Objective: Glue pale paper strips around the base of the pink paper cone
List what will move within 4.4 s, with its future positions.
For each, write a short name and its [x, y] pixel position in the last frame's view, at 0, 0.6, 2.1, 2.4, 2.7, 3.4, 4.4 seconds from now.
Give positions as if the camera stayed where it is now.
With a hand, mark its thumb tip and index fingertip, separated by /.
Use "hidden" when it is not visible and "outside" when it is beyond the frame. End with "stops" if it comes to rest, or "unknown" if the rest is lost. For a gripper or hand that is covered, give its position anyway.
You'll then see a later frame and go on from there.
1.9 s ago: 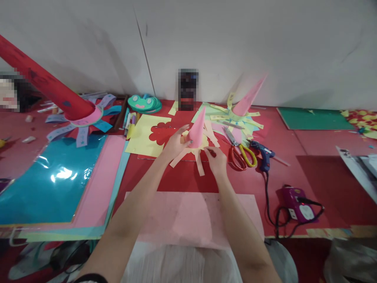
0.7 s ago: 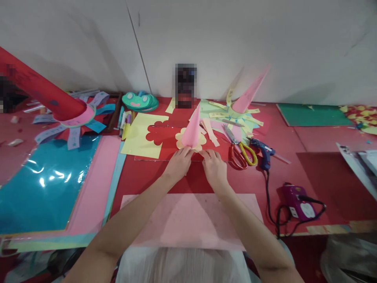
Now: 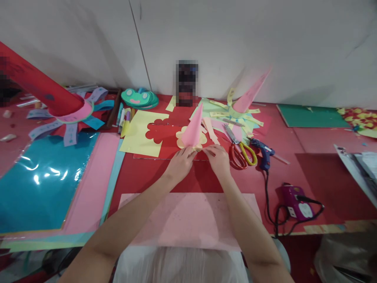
pale paper strip: [207, 152] [208, 150] [203, 152] [202, 152] [204, 158] [204, 158] [200, 156]
left hand: [189, 158]/[197, 151] [190, 157]/[197, 152] [189, 157]/[197, 152] [187, 151]/[191, 149] [182, 148]/[186, 147] [185, 151]/[187, 152] [198, 159]/[198, 159]
right hand: [206, 148]/[202, 150] [207, 146]/[204, 148] [203, 153]/[199, 149] [202, 154]/[199, 149] [205, 151]/[205, 150] [208, 163]/[211, 167] [202, 164]/[207, 166]

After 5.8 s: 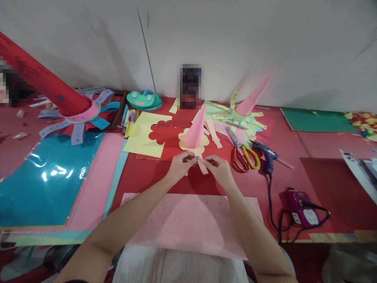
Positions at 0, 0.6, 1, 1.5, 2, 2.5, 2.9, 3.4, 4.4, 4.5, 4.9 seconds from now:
pink paper cone with yellow flower base: [196, 131] [196, 130] [195, 122] [192, 131] stops
pale paper strip: [201, 164] [213, 155] [209, 157] [199, 163] stops
left hand: [199, 158]/[196, 160] [190, 142]/[184, 132] [198, 135]/[194, 117] [183, 149]/[186, 148] [184, 153]/[188, 152] [182, 154]/[188, 152] [185, 155]/[192, 151] [184, 155]/[190, 151] stops
right hand: [202, 160]/[202, 163] [215, 153]/[215, 155] [211, 155]/[211, 157] [197, 156]/[200, 162] [196, 156]/[200, 163] [196, 156]/[202, 164] [195, 157]/[202, 164] [195, 156]/[202, 163] [209, 158]/[209, 163] [210, 161]/[212, 166] [198, 171]/[202, 173]

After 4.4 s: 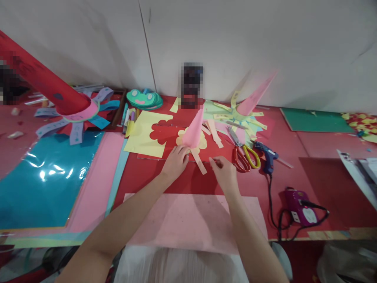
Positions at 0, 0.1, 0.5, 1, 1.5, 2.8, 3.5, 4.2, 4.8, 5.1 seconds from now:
pale paper strip: [200, 163] [200, 163] [198, 163] [197, 160] [195, 153] [196, 154] [197, 156] [199, 163] stops
left hand: [185, 155]/[191, 152] [184, 155]/[190, 153] [185, 154]/[189, 152] [184, 155]/[189, 153] [183, 154]/[189, 153] [185, 155]/[192, 151] [191, 156]/[194, 151] [191, 156]/[194, 150] [192, 161]/[193, 151] [192, 161]/[193, 151]
right hand: [210, 158]/[211, 162] [212, 161]/[214, 166] [200, 170]/[203, 173] [201, 167]/[203, 168] [199, 156]/[198, 156] [199, 154]/[201, 157] [199, 155]/[200, 159] [210, 154]/[206, 155] [198, 150]/[201, 157] [199, 149]/[201, 154]

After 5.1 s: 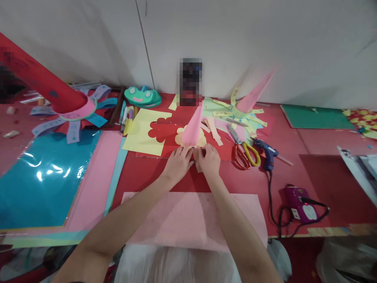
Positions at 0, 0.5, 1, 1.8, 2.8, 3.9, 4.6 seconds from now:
blue hot glue gun: [267, 153] [267, 153] [267, 153] [267, 153] [268, 153] [281, 142] [244, 142]
left hand: [192, 159]/[192, 149] [192, 159]/[193, 150] [191, 160]/[192, 150] [189, 159]/[192, 151] [186, 154]/[193, 147] [186, 155]/[194, 152] [174, 147]/[179, 144]
right hand: [198, 147]/[200, 153] [198, 145]/[200, 152] [197, 146]/[199, 151] [196, 146]/[199, 153] [268, 160]/[269, 162] [270, 152]/[275, 147] [244, 147]/[243, 145]

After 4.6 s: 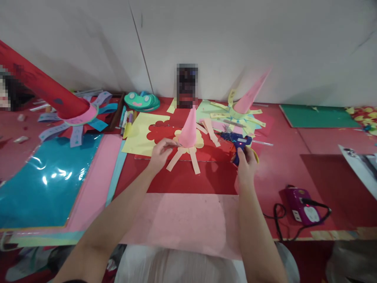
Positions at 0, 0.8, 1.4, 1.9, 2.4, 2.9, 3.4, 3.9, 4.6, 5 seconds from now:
pale paper strip: [195, 163] [195, 163] [195, 163] [199, 163] [199, 160] [184, 143] stops
blue hot glue gun: [239, 143] [238, 142] [235, 144] [232, 146] [223, 147] [214, 147] [212, 145] [217, 147] [266, 145] [258, 149]
left hand: [171, 149]/[175, 145] [184, 165]/[193, 164] [188, 165]/[193, 164] [188, 160]/[195, 156] [187, 159]/[195, 157] [182, 148]/[183, 148] stops

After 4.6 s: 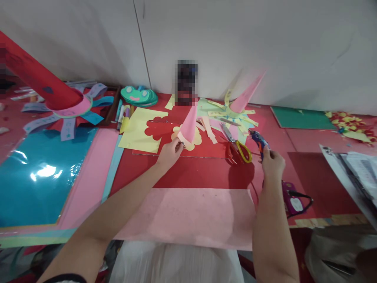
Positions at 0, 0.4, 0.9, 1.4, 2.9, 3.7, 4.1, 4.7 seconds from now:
pale paper strip: [184, 140] [184, 140] [199, 153] [195, 152] [195, 151] [196, 157] stops
blue hot glue gun: [259, 142] [252, 146] [255, 149] stops
left hand: [182, 145]/[183, 146] [182, 145]/[183, 145] [185, 147]/[186, 147] [185, 146]/[186, 146] [194, 149]/[192, 153] [181, 145]/[183, 144] stops
right hand: [264, 145]/[260, 150] [258, 145]/[257, 149] [208, 144]/[206, 151] [197, 155]/[203, 157] [199, 149]/[197, 150] [194, 149]/[196, 153] stops

